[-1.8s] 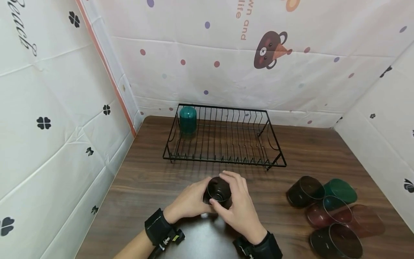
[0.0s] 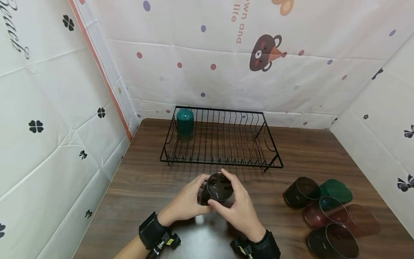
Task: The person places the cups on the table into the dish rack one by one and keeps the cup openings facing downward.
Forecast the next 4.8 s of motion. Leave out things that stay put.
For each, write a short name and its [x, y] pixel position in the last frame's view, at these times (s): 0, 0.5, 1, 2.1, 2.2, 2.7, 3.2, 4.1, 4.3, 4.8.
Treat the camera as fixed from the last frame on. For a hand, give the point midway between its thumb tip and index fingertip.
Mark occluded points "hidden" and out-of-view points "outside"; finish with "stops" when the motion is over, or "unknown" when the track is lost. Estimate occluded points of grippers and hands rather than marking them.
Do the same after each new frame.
left hand: [217, 195] [216, 195] [214, 193] [212, 190] [211, 189] [210, 187] [208, 186] stops

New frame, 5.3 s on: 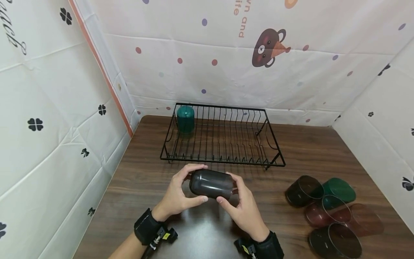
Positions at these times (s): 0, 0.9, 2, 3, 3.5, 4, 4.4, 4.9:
smoky dark translucent cup: [213, 184] [214, 187] [214, 189] [213, 189] [212, 183] [213, 169] [214, 151] [205, 132]
left hand: [206, 183] [204, 184] [211, 189] [212, 188] [212, 180] [213, 163] [213, 146] [205, 128]
right hand: [223, 186] [220, 194] [212, 198] [211, 196] [229, 196] [281, 194] [307, 192] [303, 193]

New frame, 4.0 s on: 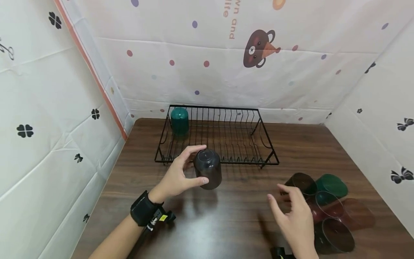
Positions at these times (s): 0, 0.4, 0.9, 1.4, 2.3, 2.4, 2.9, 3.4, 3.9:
smoky dark translucent cup: [208, 169] [207, 151] [199, 133] [195, 127] [198, 122] stops
left hand: [207, 164] [207, 146] [199, 129] [198, 120] [201, 118] [200, 118] [200, 117] [201, 118] [201, 115]
right hand: [276, 192] [300, 189] [297, 190] [293, 189] [291, 190] [290, 190] [292, 190] [293, 192] [298, 192]

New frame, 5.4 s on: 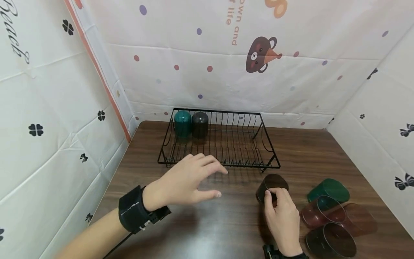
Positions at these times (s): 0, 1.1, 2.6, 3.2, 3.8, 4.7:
smoky dark translucent cup: [272, 189] [231, 189] [214, 192] [213, 191] [216, 188] [221, 189]
left hand: [225, 185] [215, 196] [214, 196] [216, 197] stops
right hand: [270, 194] [230, 200] [211, 205] [213, 200] [221, 191] [225, 189]

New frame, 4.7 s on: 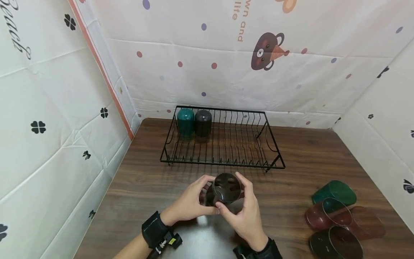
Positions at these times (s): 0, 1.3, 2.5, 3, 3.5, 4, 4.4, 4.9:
left hand: [222, 197] [215, 189] [213, 186] [221, 186] [226, 187] [225, 187] [226, 182] [225, 180]
right hand: [229, 190] [234, 189] [226, 194] [222, 196] [222, 195] [221, 196] [223, 192] [229, 194]

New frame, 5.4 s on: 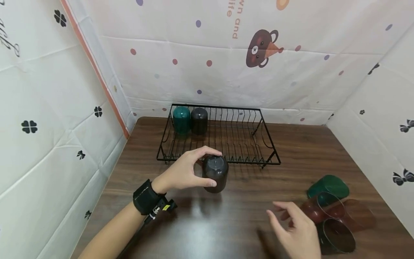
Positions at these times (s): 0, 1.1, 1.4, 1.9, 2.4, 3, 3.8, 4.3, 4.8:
smoky dark translucent cup: [215, 173] [215, 154] [215, 147] [216, 136] [216, 129] [218, 126] [220, 124] stops
left hand: [220, 170] [219, 148] [219, 140] [221, 128] [224, 123] [224, 120] [227, 119] [225, 117] [222, 117]
right hand: [271, 211] [333, 234] [330, 237] [332, 237] [330, 235] [327, 231] stops

